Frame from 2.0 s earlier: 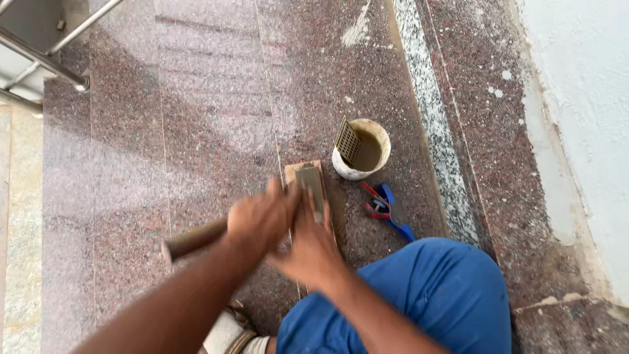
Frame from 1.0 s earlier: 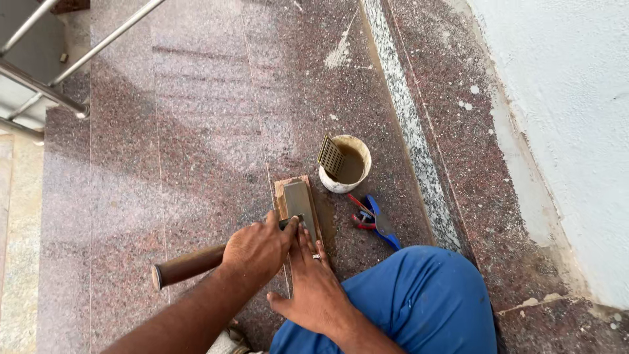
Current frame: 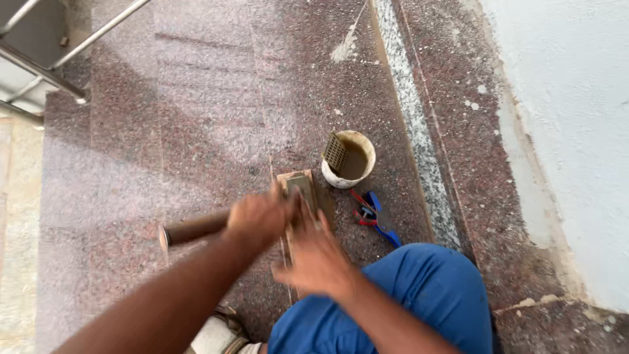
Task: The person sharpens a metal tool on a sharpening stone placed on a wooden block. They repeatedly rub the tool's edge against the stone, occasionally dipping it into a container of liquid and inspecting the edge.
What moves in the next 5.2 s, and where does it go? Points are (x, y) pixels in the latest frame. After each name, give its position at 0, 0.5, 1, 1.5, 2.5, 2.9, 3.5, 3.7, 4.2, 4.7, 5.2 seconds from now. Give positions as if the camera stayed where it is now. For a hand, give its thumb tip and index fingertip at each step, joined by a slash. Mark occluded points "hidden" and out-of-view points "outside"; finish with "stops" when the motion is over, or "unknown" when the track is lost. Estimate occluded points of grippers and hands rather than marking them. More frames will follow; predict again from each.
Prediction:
wooden-handled chisel: (225, 220) (224, 265) (216, 255) (213, 216) (215, 230) (212, 228) (208, 226) (212, 213) (213, 261) (212, 234) (221, 224)
left hand: (269, 219)/(295, 186) (283, 240)/(300, 212) (275, 243)/(288, 219) (272, 209)/(275, 189) (254, 240)/(268, 221) (271, 228)/(275, 204) (271, 231)/(279, 209) (271, 218)/(273, 195) (280, 249)/(297, 224) (270, 241)/(292, 215) (271, 224)/(286, 192)
right hand: (274, 275)/(290, 204) (279, 311)/(299, 231) (270, 309)/(289, 229) (262, 272)/(282, 200) (264, 303)/(279, 222) (259, 291)/(278, 214) (255, 303)/(281, 221) (263, 292)/(282, 212) (267, 320)/(288, 232) (266, 298)/(285, 221) (268, 280)/(287, 203)

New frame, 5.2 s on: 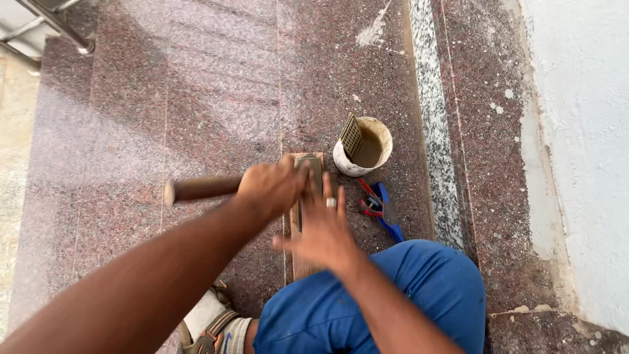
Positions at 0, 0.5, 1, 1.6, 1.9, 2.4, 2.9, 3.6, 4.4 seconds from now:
wooden-handled chisel: (236, 184) (241, 183) (239, 196) (226, 232) (230, 217) (220, 238) (235, 237) (233, 213) (237, 199)
left hand: (285, 193)/(303, 164) (290, 192)/(298, 169) (284, 198)/(301, 169) (285, 227)/(300, 201) (281, 220)/(293, 197) (279, 225)/(298, 200) (292, 232)/(308, 213) (294, 218)/(316, 199) (293, 198)/(306, 174)
right hand: (274, 245)/(303, 174) (279, 242)/(308, 177) (278, 252)/(301, 182) (275, 290)/(301, 215) (270, 280)/(296, 208) (273, 283)/(297, 216) (298, 302)/(318, 232) (301, 267)/(313, 205) (298, 252)/(311, 189)

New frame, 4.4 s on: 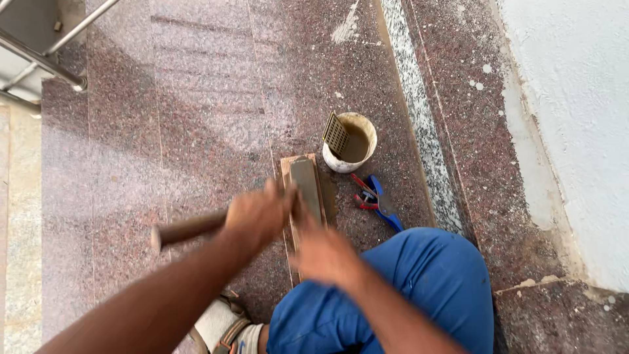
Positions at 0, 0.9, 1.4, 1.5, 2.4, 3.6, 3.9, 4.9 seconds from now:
wooden-handled chisel: (223, 219) (223, 244) (214, 240) (220, 198) (224, 178) (210, 197) (211, 247) (212, 293)
left hand: (279, 210)/(289, 184) (282, 229)/(294, 207) (271, 229)/(292, 207) (271, 193)/(290, 171) (280, 177)/(288, 160) (270, 182)/(276, 166) (291, 215)/(284, 178) (291, 268)/(280, 220)
right hand: (292, 263)/(296, 198) (296, 290)/(301, 215) (296, 279)/(297, 216) (288, 242)/(295, 186) (288, 225)/(299, 167) (286, 235)/(289, 183) (313, 205)/(320, 181) (303, 216)/(300, 213)

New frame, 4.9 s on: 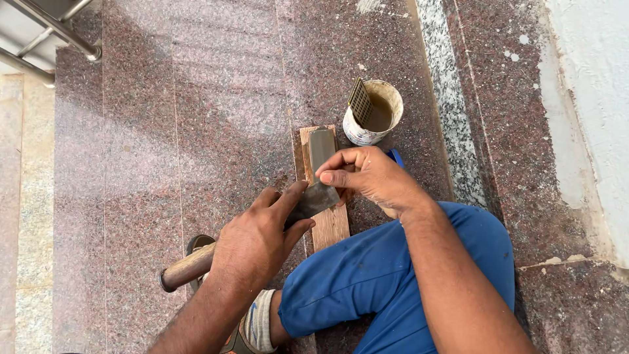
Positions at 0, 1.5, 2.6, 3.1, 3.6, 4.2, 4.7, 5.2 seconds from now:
wooden-handled chisel: (231, 246) (237, 192) (240, 167) (234, 196) (225, 193) (232, 150) (232, 165) (237, 184)
left hand: (310, 226)/(301, 179) (296, 178)/(304, 162) (293, 161)/(300, 138) (290, 186)/(308, 162) (282, 197)/(303, 179) (291, 160)/(298, 145) (290, 176)/(302, 161) (292, 191)/(309, 179)
right hand: (324, 176)/(320, 176) (296, 236)/(316, 174) (281, 209)/(303, 148) (282, 249)/(296, 182) (268, 258)/(295, 191) (264, 216)/(296, 155) (267, 235)/(297, 163) (273, 263)/(304, 184)

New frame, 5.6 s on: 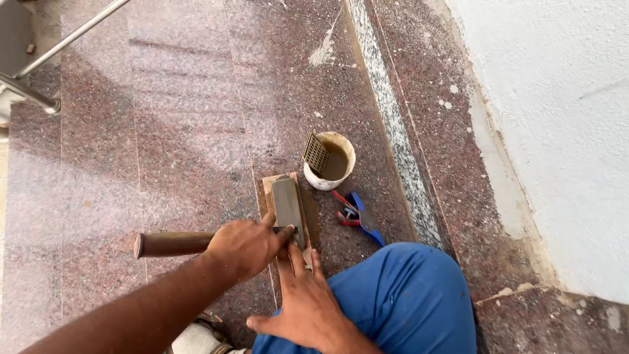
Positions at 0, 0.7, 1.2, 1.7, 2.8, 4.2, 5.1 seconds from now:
wooden-handled chisel: (209, 242) (210, 210) (208, 243) (203, 247) (149, 346) (200, 291) (200, 289)
rectangular sharpening stone: (288, 209) (288, 209) (288, 209) (288, 209) (294, 215) (316, 198) (314, 207)
left hand: (259, 241)/(286, 222) (273, 216)/(290, 196) (271, 230)/(291, 216) (263, 242)/(285, 218) (251, 285)/(248, 238) (264, 263)/(257, 232) (266, 262)/(258, 230)
right hand: (246, 318)/(277, 231) (249, 283)/(278, 210) (257, 303)/(274, 229) (254, 318)/(272, 241) (280, 245)/(319, 201) (310, 219)/(339, 193) (322, 214)/(315, 213)

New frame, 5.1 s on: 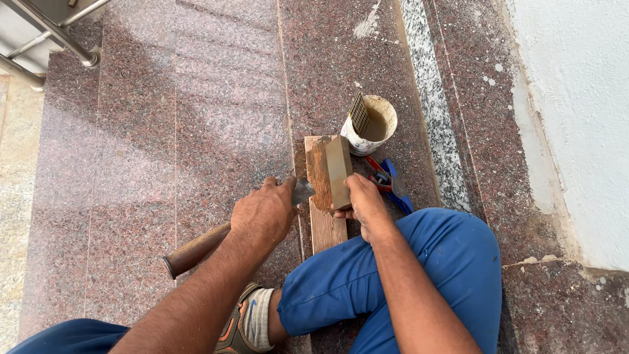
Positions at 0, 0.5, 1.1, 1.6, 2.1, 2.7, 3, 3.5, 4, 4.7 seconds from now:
wooden-handled chisel: (232, 229) (234, 228) (235, 226) (233, 225) (232, 225) (246, 189) (246, 176) (245, 194) (258, 227) (257, 202)
rectangular sharpening stone: (338, 173) (329, 172) (328, 172) (321, 166) (327, 160) stops
left hand: (294, 212)/(288, 185) (294, 212)/(290, 183) (297, 213)/(293, 186) (295, 210)/(291, 181) (287, 204)/(283, 178) (298, 181)/(314, 163) (299, 174)/(313, 156) (297, 185)/(317, 169) (303, 203)/(319, 168) (301, 179)/(304, 160)
right hand: (345, 182)/(336, 183) (341, 182)/(334, 184) (337, 186)/(341, 182) (306, 173)/(328, 134) (323, 171)/(341, 147) (294, 228)/(311, 177) (287, 224)/(312, 167) (287, 241)/(306, 183) (285, 244)/(300, 186) (288, 225)/(301, 164)

